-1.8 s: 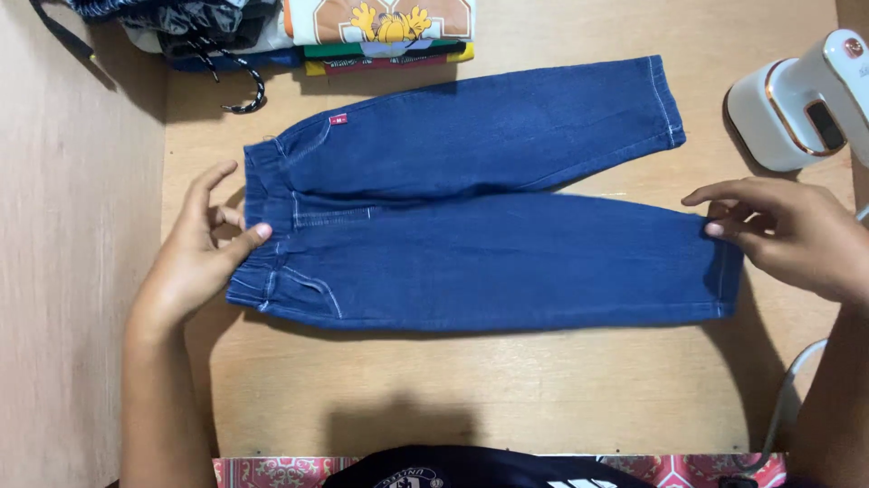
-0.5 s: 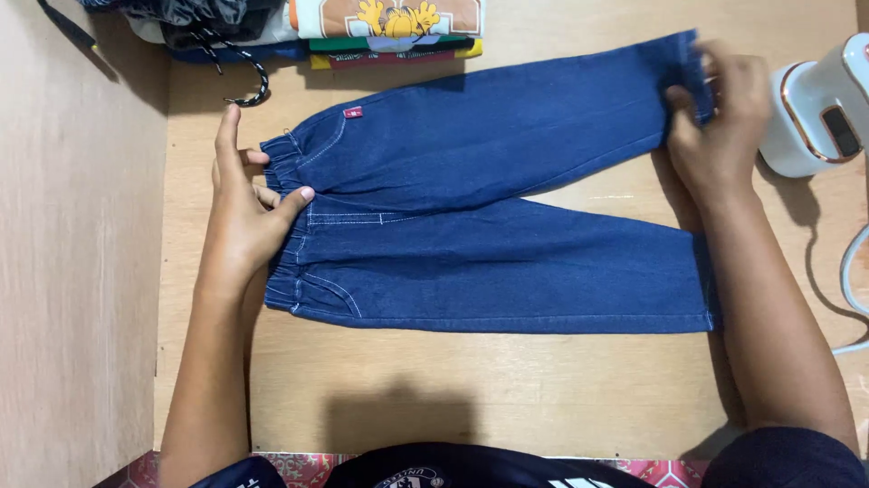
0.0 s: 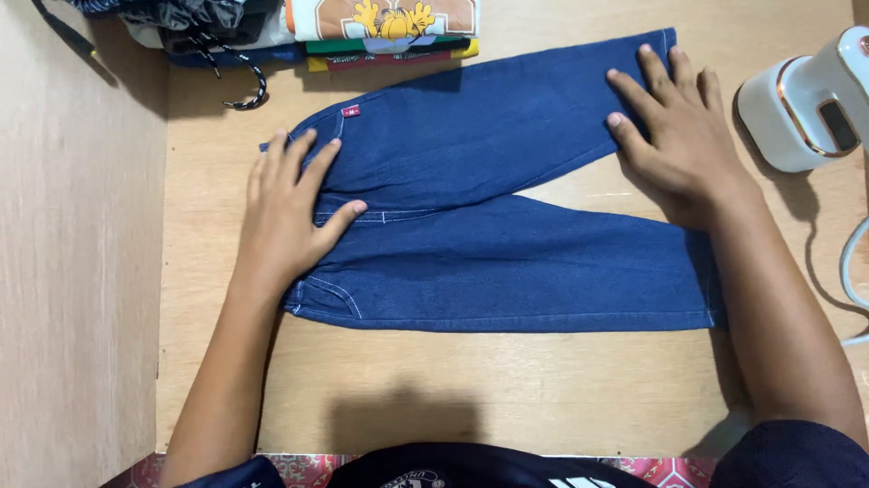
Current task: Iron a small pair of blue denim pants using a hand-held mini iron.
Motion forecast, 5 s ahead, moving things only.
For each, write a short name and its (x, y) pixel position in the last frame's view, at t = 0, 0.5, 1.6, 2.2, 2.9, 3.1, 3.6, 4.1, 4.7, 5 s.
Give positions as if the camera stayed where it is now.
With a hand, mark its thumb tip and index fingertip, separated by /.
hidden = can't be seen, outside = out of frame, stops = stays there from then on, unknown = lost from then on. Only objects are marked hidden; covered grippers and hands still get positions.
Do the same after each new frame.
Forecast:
small blue denim pants: (462, 209) (458, 206) (448, 220) stops
white hand-held mini iron: (815, 103) (815, 103) (815, 103) (802, 117) (472, 118) (480, 109) (556, 63) (583, 48) (617, 44) (631, 32)
left hand: (348, 193)/(318, 135) (360, 200)/(324, 141) (386, 345)/(386, 321) (399, 329)/(420, 284) (443, 210)/(417, 104) (444, 202)/(413, 105) (426, 163)/(417, 105) stops
right hand: (613, 117)/(612, 71) (534, 282)/(516, 220) (778, 144)/(822, 89) (781, 99)/(864, 35) (450, 124)/(451, 35) (461, 114)/(466, 25) (540, 50)/outside (583, 25)/outside (603, 32)/outside (618, 26)/outside

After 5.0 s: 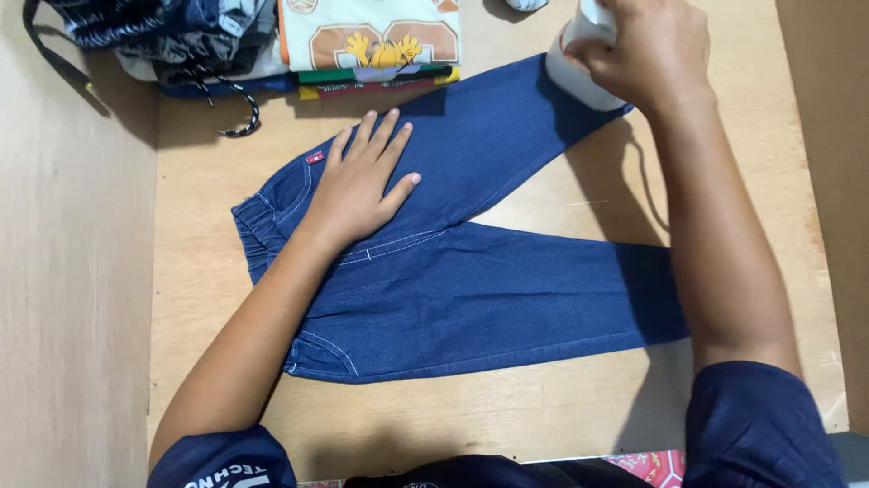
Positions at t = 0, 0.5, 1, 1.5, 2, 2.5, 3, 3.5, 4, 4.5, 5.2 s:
white hand-held mini iron: (595, 57) (606, 87) (545, 97) (579, 118) (509, 89) (545, 96) (466, 127) (515, 105) (574, 111) (603, 117) (641, 56)
left hand: (417, 179)/(406, 126) (416, 179)/(405, 125) (417, 176)/(406, 122) (415, 177)/(405, 125) (413, 176)/(403, 123) (418, 181)/(417, 134) (433, 234)/(452, 214) (433, 236)/(452, 218) stops
right hand: (582, 52)/(603, 9) (596, 88)/(608, 25) (537, 104)/(531, 39) (563, 126)/(555, 62) (478, 91)/(492, 28) (516, 102)/(528, 38) (441, 134)/(446, 66) (483, 106)/(509, 49) (549, 91)/(592, 39) (579, 99)/(623, 46) (619, 42)/outside

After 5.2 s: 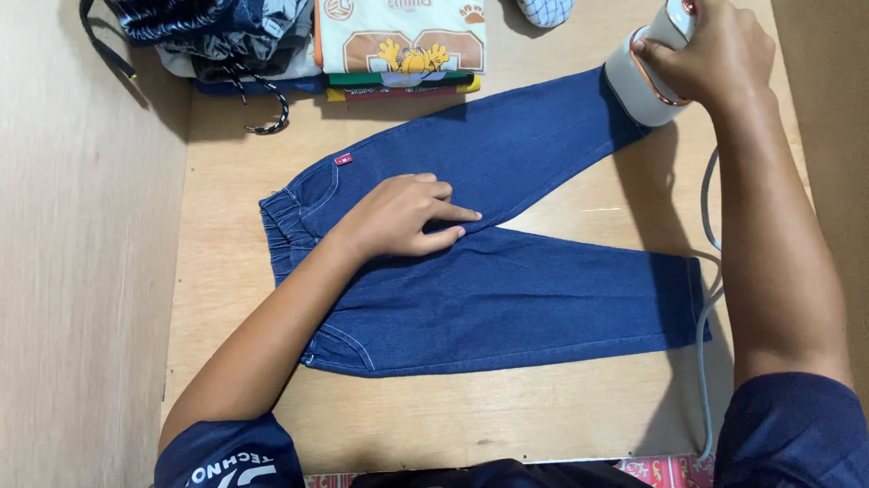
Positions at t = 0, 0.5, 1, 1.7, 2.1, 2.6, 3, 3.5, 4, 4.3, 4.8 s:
white hand-held mini iron: (657, 68) (632, 56) (694, 63) (513, 121) (518, 114) (460, 131) (445, 170) (419, 175) (424, 198) (439, 146) (500, 120)
left hand: (456, 235)/(474, 221) (457, 234)/(472, 219) (454, 234)/(471, 221) (451, 238)/(469, 223) (431, 218)/(429, 181) (423, 221)/(387, 132) (421, 226)/(380, 131) (360, 174)/(376, 140) (337, 172)/(369, 137) (343, 166)/(367, 135) (348, 165)/(367, 136)
right hand: (636, 53)/(680, 14) (612, 40)/(649, 16) (664, 56)/(704, 22) (489, 119)/(506, 56) (493, 127)/(506, 70) (435, 144)/(435, 83) (429, 182)/(424, 127) (407, 189)/(392, 132) (411, 210)/(401, 161) (416, 158)/(421, 107) (478, 135)/(488, 80)

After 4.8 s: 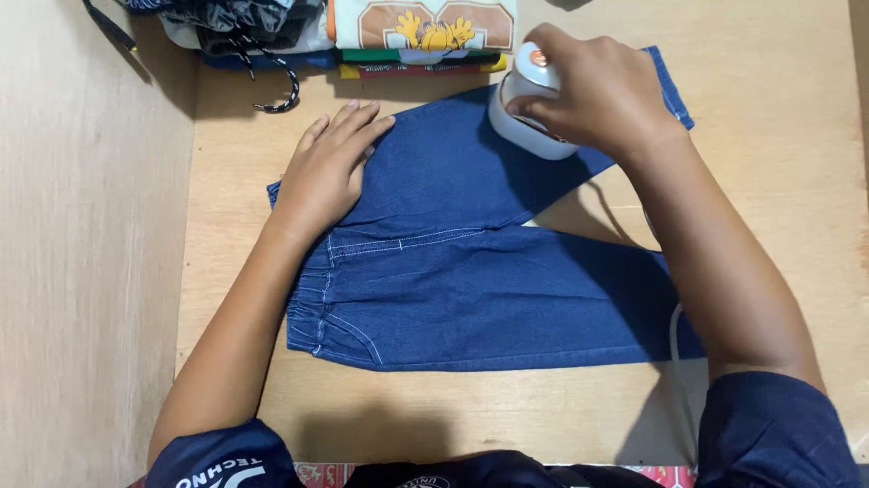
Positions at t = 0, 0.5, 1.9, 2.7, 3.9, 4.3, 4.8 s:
white hand-held mini iron: (535, 106) (579, 107) (510, 142) (506, 115) (691, 112) (765, 130) (787, 130)
left hand: (368, 149)/(389, 119) (369, 150)/(390, 119) (368, 150)/(388, 119) (365, 151)/(384, 118) (388, 168)/(413, 139) (482, 276)/(500, 254) (492, 188)/(476, 132)
right hand: (510, 122)/(525, 60) (558, 118)/(580, 56) (487, 147)/(501, 80) (476, 124)/(489, 56) (651, 110)/(709, 41) (735, 115)/(819, 52) (532, 211)/(542, 152)

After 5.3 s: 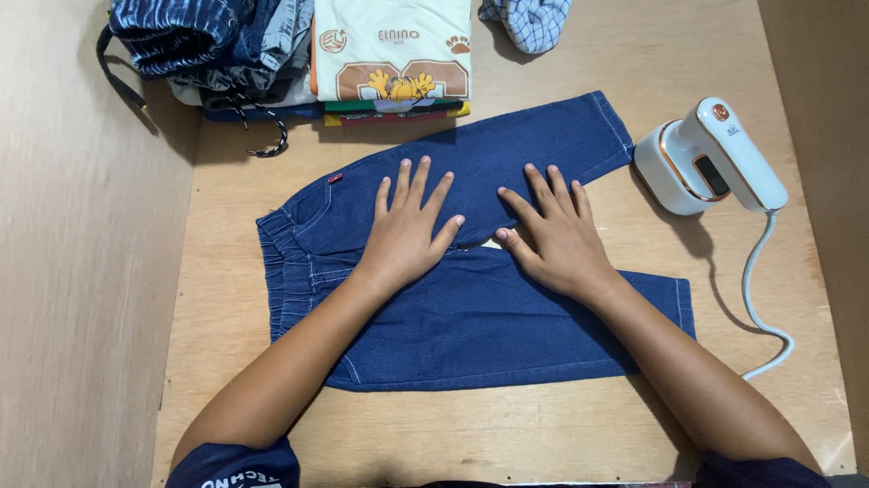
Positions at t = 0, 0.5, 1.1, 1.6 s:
right hand: (499, 236)/(502, 191) (500, 236)/(504, 191) (502, 236)/(505, 192) (510, 227)/(519, 181)

